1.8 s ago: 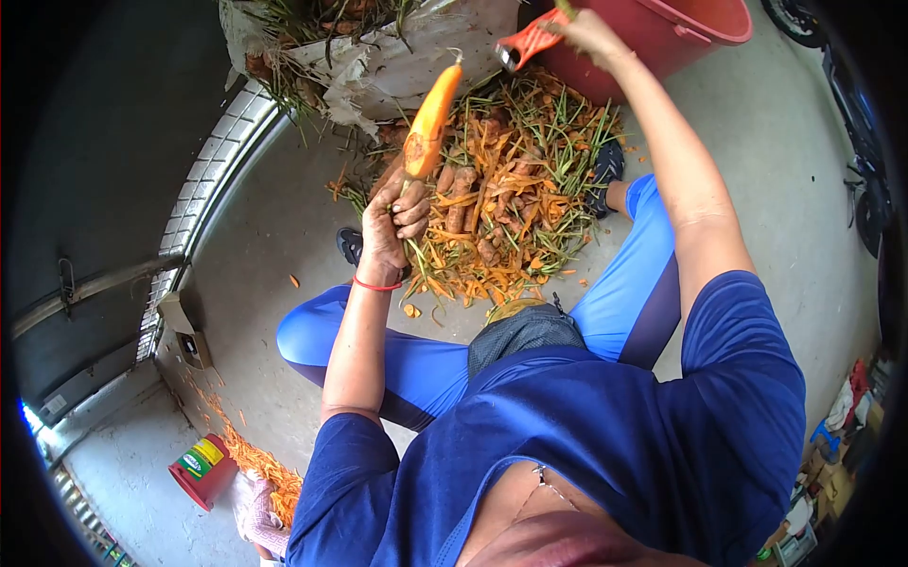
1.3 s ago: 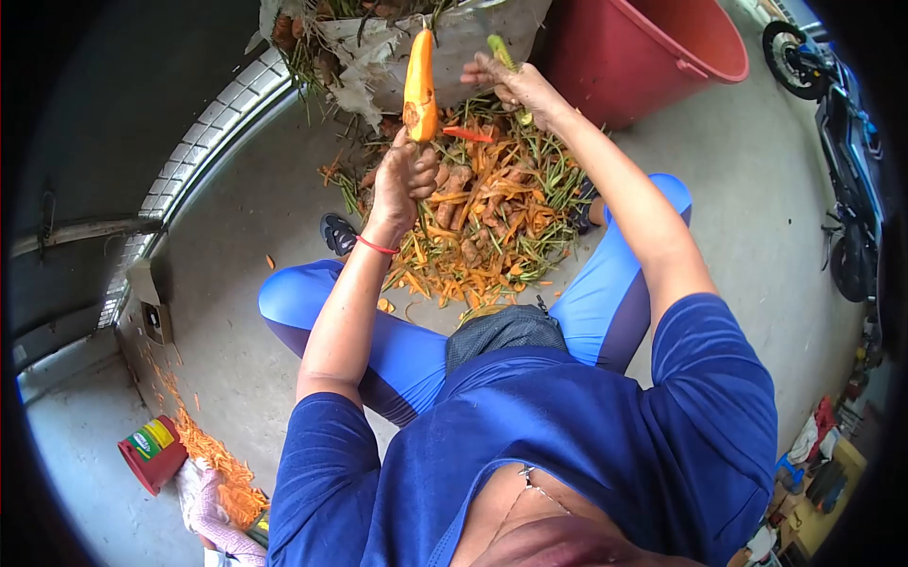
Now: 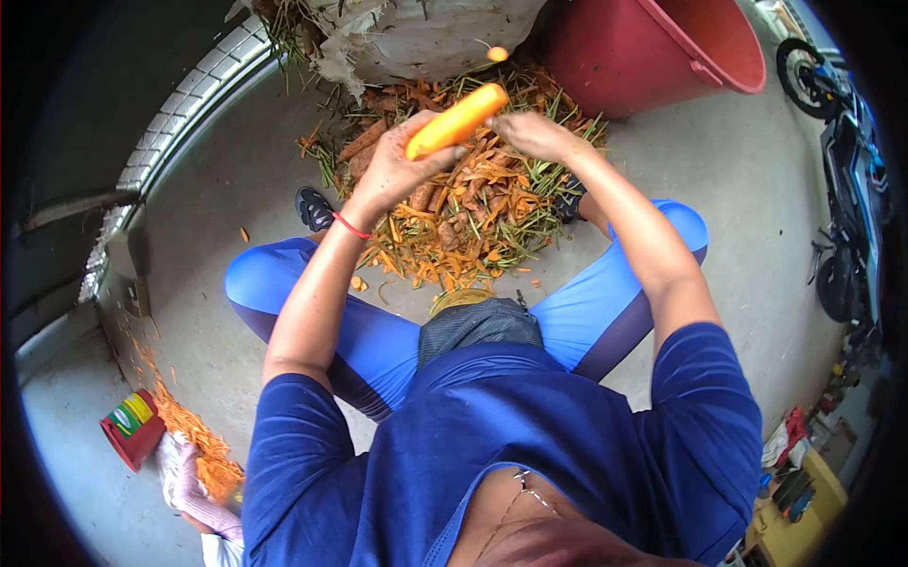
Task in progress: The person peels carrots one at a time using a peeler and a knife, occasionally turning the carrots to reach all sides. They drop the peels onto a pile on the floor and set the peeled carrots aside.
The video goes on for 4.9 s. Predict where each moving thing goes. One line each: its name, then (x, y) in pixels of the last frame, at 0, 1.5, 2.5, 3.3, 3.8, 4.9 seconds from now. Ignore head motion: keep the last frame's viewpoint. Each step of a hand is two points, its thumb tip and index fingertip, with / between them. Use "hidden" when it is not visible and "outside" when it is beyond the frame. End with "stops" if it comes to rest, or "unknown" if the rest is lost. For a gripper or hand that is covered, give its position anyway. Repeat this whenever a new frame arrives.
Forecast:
peeled tapered carrot: (455, 122) (404, 101) (412, 101) (398, 123) (396, 116) (392, 125)
green-handled knife: (491, 123) (472, 105) (476, 115) (428, 112) (467, 74) (427, 97)
left hand: (460, 143)/(455, 129) (423, 114)/(408, 99) (432, 103)/(428, 104) (382, 99)/(422, 104) (371, 92)/(411, 97) (376, 96)/(418, 100)
right hand: (484, 111)/(486, 115) (469, 112)/(474, 109) (475, 115)/(484, 117) (442, 123)/(427, 104) (461, 79)/(451, 66) (439, 109)/(425, 91)

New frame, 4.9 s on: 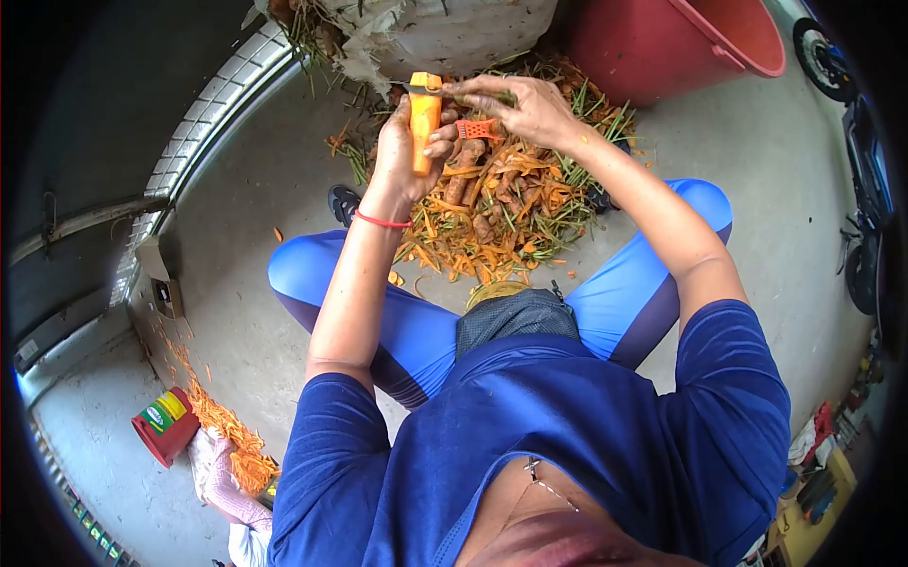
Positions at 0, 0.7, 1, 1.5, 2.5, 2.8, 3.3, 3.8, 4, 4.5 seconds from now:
peeled tapered carrot: (424, 122) (427, 120) (428, 118) (427, 106) (431, 88) (434, 86) (442, 97) (438, 99) (449, 102) (445, 100)
green-handled knife: (457, 94) (462, 98) (471, 89) (486, 50) (469, 92) (464, 86) (473, 72) (450, 95) (498, 53) (460, 89)
left hand: (405, 94)/(448, 96) (415, 97)/(442, 105) (418, 94)/(463, 100) (413, 92)/(445, 80) (459, 120)/(446, 82) (457, 117)/(448, 84) (453, 118)/(459, 90) (451, 118)/(456, 95) (467, 129)/(468, 94) (471, 131)/(459, 90)
right hand: (470, 104)/(455, 87) (466, 107)/(451, 93) (479, 93)/(464, 79) (493, 53)/(475, 44) (479, 92)/(459, 82) (484, 93)/(467, 80) (483, 86)/(470, 69) (479, 99)/(466, 83) (494, 60)/(484, 44) (484, 102)/(474, 87)

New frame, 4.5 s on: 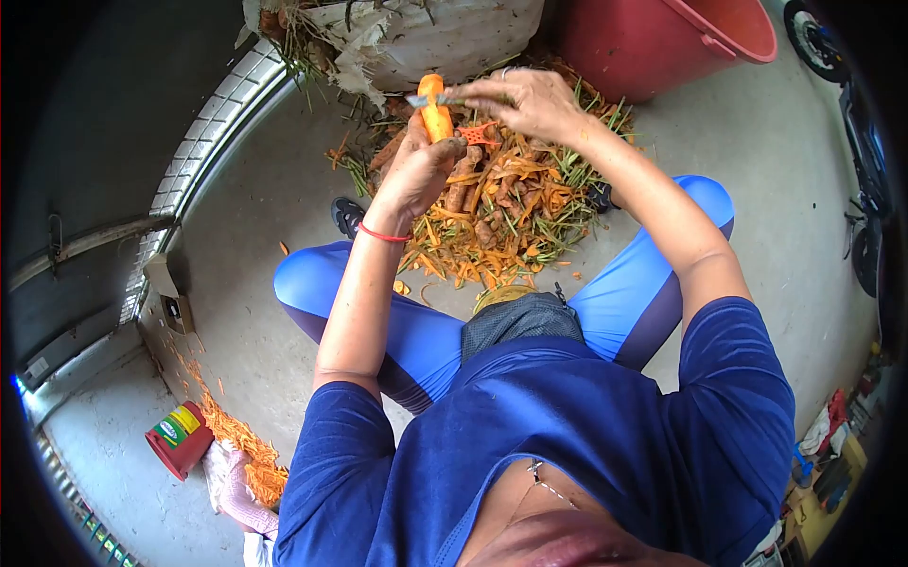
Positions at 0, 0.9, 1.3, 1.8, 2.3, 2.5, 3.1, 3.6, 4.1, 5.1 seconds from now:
peeled tapered carrot: (436, 112) (479, 87) hidden hidden hidden hidden hidden hidden hidden hidden
orange plastic peeler: (477, 135) (477, 135) (477, 135) (477, 135) (477, 135) (477, 135) (476, 138) (475, 143) (504, 111) (602, 44)
green-handled knife: (450, 99) (575, 86) (599, 79) (631, 70) (520, 104) (509, 109) (452, 139) (516, 141) (545, 90) (664, 42)
left hand: (462, 141)/(449, 100) (494, 112)/(486, 88) unknown
right hand: (474, 111)/(463, 97) (583, 89)/(576, 78) unknown

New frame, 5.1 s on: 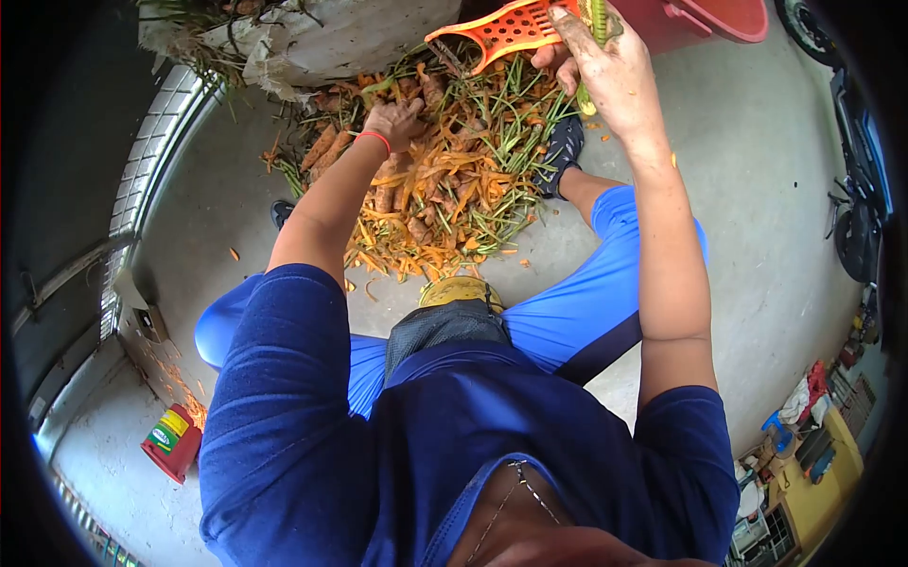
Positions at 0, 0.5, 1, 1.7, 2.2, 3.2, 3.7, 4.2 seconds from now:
orange plastic peeler: (504, 30) (474, 44) (465, 44) (437, 36) (312, 121) (389, 12) (321, 84) (332, 63)
green-handled knife: (599, 18) (575, 43) (561, 33) (531, 59) (344, 52) outside (353, 20) (374, 6)
large thick carrot: (331, 155) (331, 155) (331, 155) (393, 109) (292, 98) (333, 137) (295, 122) (295, 115)
left hand: (400, 139)/(416, 118) (404, 154)/(392, 133) (364, 115)/(357, 108) (386, 134)/(385, 126) (244, 127)/(280, 110) (273, 170)/(308, 137) (254, 171)/(258, 126) (247, 156)/(263, 115)
right hand: (557, 9)/(556, 2) (528, 11)/(529, 2) (510, 10)/outside outside/(481, 1) (303, 104)/(321, 100) outside (313, 62)/(341, 62) (332, 43)/(353, 42)

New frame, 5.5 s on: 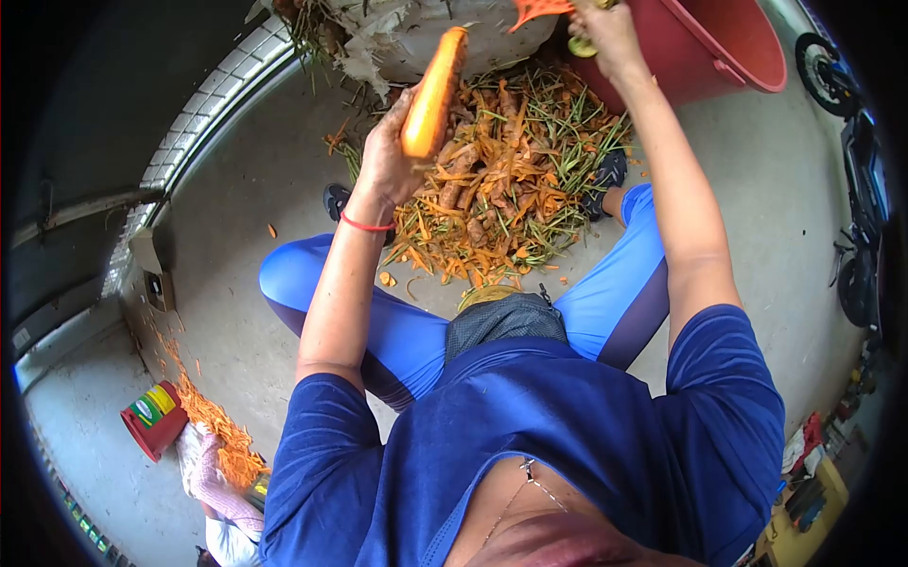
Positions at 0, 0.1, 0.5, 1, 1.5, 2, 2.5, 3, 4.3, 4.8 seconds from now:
orange plastic peeler: (539, 9) (485, 47) (453, 89) (526, 9) (543, 5) (446, 91) (546, 11) (447, 94) (561, 11) (446, 96)
green-handled knife: (587, 23) (551, 19) (502, 38) (587, 9) (596, 10) (499, 44) (593, 20) (498, 45) (606, 22) (497, 55)
large thick carrot: (434, 94) (421, 87) (434, 80) (438, 98) (427, 99) (419, 85) (437, 97) (426, 83) (449, 106) (420, 85)
left hand: (404, 91)/(437, 88) (392, 87)/(430, 83) (400, 89)/(431, 84) (414, 99)/(436, 86) (398, 95)/(430, 90) (393, 85)/(428, 79) (406, 94)/(438, 92) (400, 89)/(426, 83) (419, 101)/(453, 100) (396, 89)/(428, 84)
right hand: outside (504, 28)/(519, 35) (462, 64)/(469, 64) outside outside (456, 67)/(458, 67) outside (457, 68)/(457, 61) outside (455, 78)/(460, 72)

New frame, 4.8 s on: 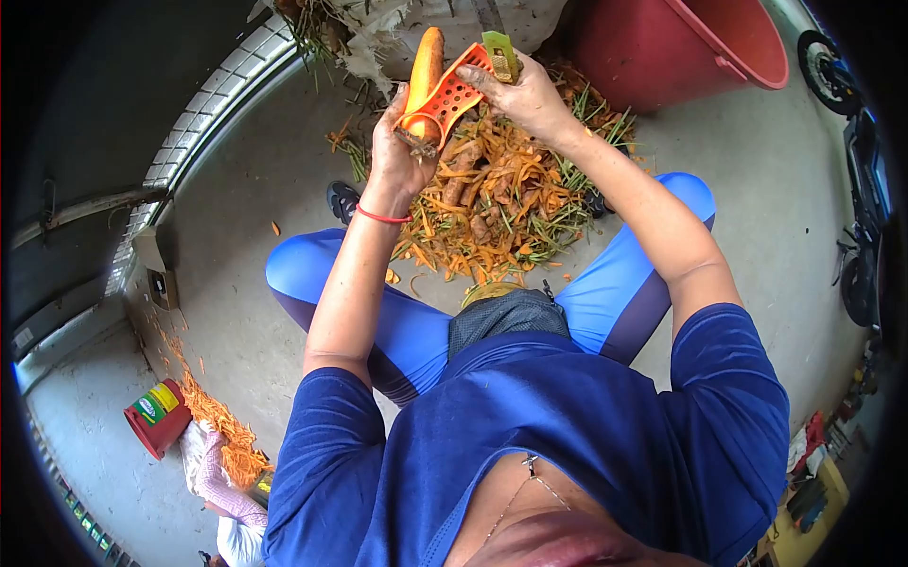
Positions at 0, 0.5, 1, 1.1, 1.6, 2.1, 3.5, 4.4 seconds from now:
orange plastic peeler: (450, 94) (547, 3) (528, 16) (558, 3) (558, 7) (448, 91) (457, 82) (445, 92)
green-handled knife: (499, 52) (597, 14) (584, 9) (610, 7) (610, 13) (499, 48) (504, 35) (494, 49)
large thick carrot: (424, 82) (453, 103) (456, 109) (466, 113) (447, 108) (416, 83) (422, 88) (414, 87)
left hand: (401, 86)/(432, 81) (429, 97)/(453, 95) (432, 103)/(456, 98) (453, 111)/(463, 97) (427, 104)/(443, 89) (393, 85)/(426, 81) (398, 86)/(428, 82) (389, 86)/(420, 78)
right hand: (459, 75)/(463, 70) outside outside/(565, 2) outside outside (458, 70)/(463, 68) (458, 60)/(477, 64) (452, 64)/(463, 68)

